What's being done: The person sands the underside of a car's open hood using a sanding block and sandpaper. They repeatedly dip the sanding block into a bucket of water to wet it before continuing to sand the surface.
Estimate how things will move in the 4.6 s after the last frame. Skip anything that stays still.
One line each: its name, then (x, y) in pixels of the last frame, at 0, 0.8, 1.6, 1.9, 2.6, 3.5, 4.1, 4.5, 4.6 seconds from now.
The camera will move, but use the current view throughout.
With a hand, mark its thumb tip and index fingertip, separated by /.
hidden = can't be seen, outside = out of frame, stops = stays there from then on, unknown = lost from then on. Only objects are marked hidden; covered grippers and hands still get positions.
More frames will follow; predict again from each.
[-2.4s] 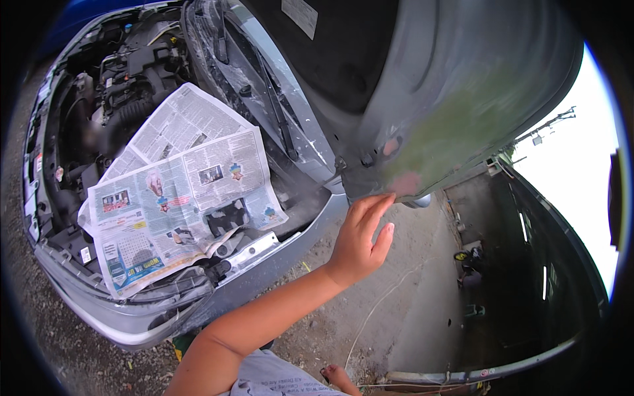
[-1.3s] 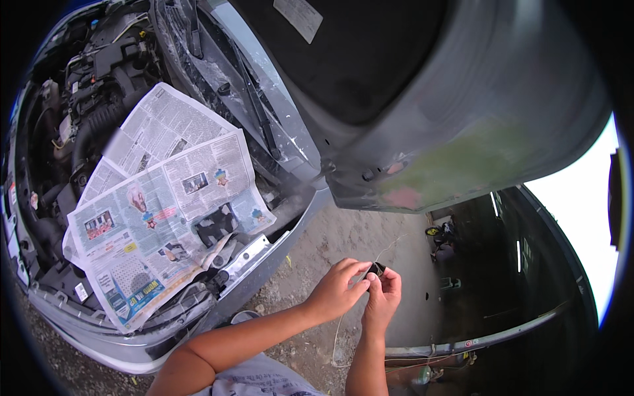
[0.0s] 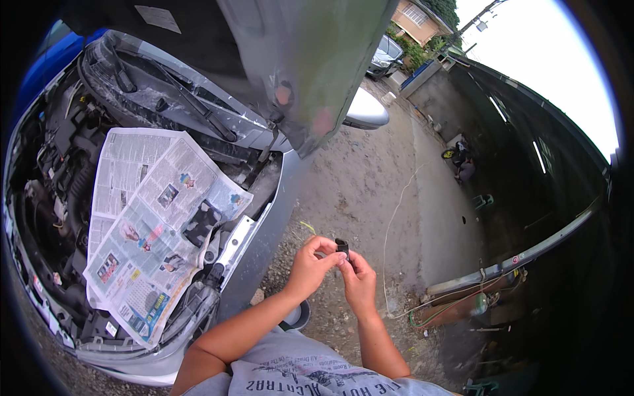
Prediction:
folded black sandpaper with yellowish backing: (342, 247) (336, 234) (323, 141) (326, 140) (337, 140) (352, 132) (354, 131) (349, 137) (338, 138)
left hand: (338, 252)/(338, 246) (333, 237)/(332, 235) (320, 147)/(319, 139) (325, 145)/(320, 137) (332, 148)/(325, 135) (338, 144)/(333, 126) (341, 143)/(339, 123) (338, 145)/(335, 125) (335, 146)/(331, 126)
right hand: (340, 261)/(340, 251) (343, 238)/(343, 234) (446, 85)/(417, 48) (447, 87)/(403, 41) (428, 92)/(405, 61) (416, 90)/(395, 67) (389, 78)/(389, 63) (381, 79)/(381, 69) (381, 79)/(378, 69)

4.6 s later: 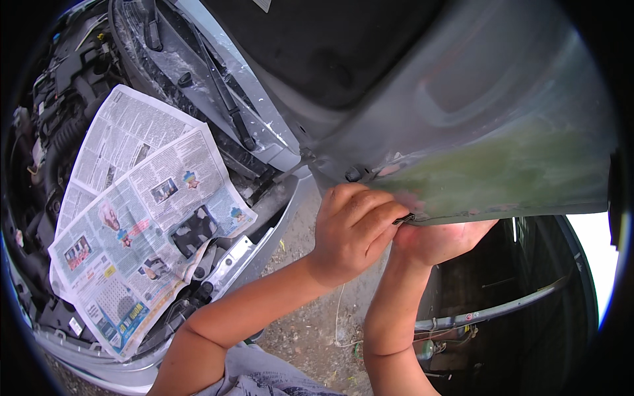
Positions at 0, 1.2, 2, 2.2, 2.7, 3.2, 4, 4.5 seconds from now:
folded black sandpaper with yellowish backing: (405, 218) (390, 213) (395, 211) (396, 213) (376, 207) (414, 274) (382, 252) (362, 236)
left hand: (396, 222)/(406, 207) (378, 213)/(385, 204) (380, 215)/(386, 203) (376, 215)/(383, 205) (367, 216)/(373, 206) (407, 274)/(410, 268) (375, 253)/(374, 252) (356, 245)/(364, 227)
right hand: (471, 188)/(469, 174) (460, 180)/(486, 166) (460, 182)/(485, 166) (460, 179)/(486, 166) (460, 180)/(496, 161) (456, 232)/(436, 191) (314, 358)/(324, 353) (311, 350)/(320, 345)

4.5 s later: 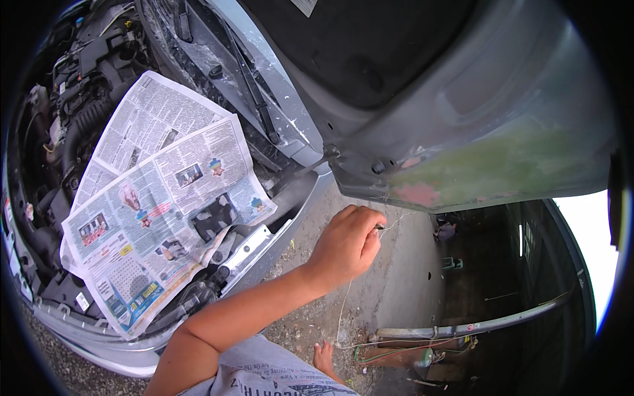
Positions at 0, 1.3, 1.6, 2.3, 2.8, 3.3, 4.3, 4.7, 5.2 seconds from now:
folded black sandpaper with yellowish backing: (379, 227) (427, 307) (330, 297) (262, 344) (241, 315) (263, 326) (340, 336) (365, 338) (341, 337)
left hand: (374, 235)/(382, 218) (421, 313)/(450, 271) (337, 302)/(335, 292) (247, 347)/(243, 345) (232, 313)/(229, 312) (254, 327)/(253, 324) (335, 333)/(335, 328) (345, 331)/(338, 329) (330, 340)/(328, 332)
right hand: (315, 346)/(324, 341) (317, 350)/(326, 344) (322, 333)/(327, 316) (263, 344)/(260, 344) (241, 317)/(242, 315) (261, 325)/(262, 328) (347, 342)/(346, 332) (369, 337)/(366, 331) (343, 339)/(343, 338)

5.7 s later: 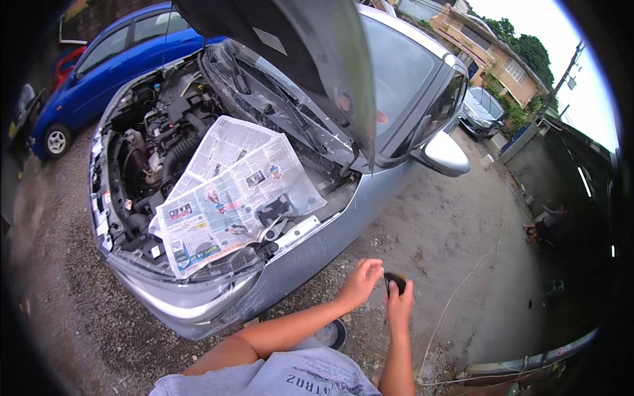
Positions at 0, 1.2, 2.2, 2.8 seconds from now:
folded black sandpaper with yellowish backing: (395, 283) (376, 154) (383, 149) (384, 164)
left hand: (381, 271)/(380, 263) (382, 161)/(373, 144) (383, 172)/(380, 149) (381, 180)/(383, 159)
right hand: (393, 283)/(396, 284) (382, 345)/(400, 328) (363, 387)/(379, 379) outside

